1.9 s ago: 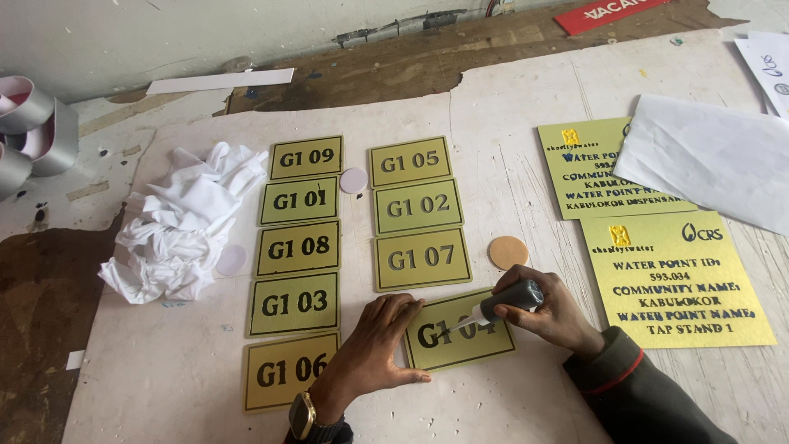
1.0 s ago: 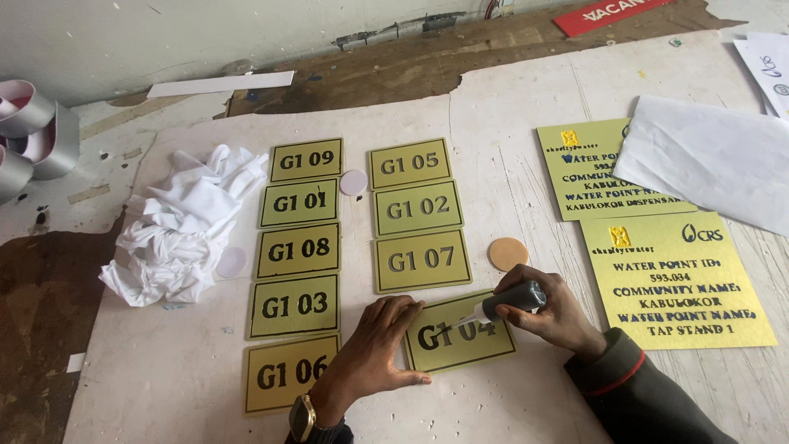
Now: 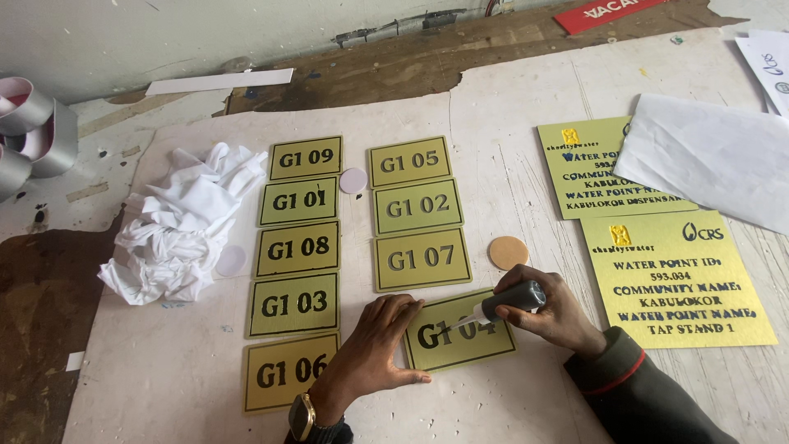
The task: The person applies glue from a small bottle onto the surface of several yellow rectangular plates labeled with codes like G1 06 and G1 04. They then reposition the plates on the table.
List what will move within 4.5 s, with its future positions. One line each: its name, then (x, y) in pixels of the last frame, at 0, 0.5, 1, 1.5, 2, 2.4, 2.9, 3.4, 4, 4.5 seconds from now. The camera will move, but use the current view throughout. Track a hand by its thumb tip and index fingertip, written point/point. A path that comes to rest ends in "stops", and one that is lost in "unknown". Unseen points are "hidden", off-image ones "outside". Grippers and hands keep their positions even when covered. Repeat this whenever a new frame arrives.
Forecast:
right hand: (497, 310)/(499, 296) (501, 297)/(509, 288) (501, 297)/(509, 288) (497, 299)/(502, 289) (497, 297)/(502, 288) (503, 294)/(508, 285) (502, 295)/(508, 288) stops

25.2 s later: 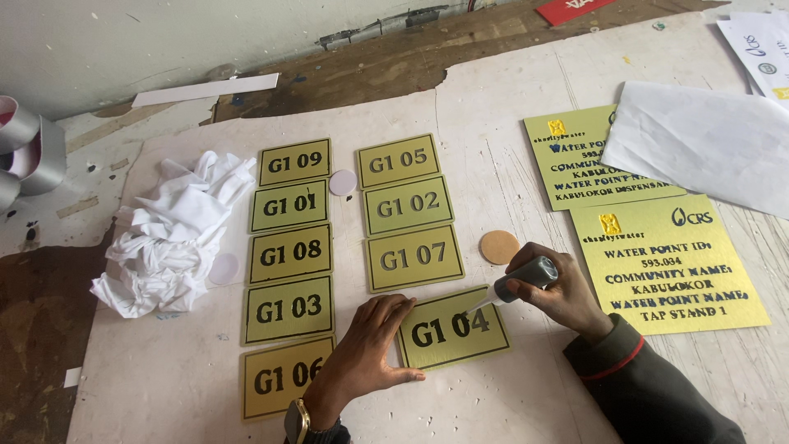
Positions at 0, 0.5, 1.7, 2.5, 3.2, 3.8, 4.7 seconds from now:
small dark squeeze bottle with white nozzle: (525, 279) (530, 283) (544, 249) (537, 249) (527, 256) (524, 259) (532, 252)
right hand: (505, 284)/(513, 279) (507, 286)/(515, 284) (536, 238)/(533, 249) (524, 243)/(529, 250) (509, 250)/(517, 263) (505, 255)/(515, 265) (513, 248)/(528, 264)

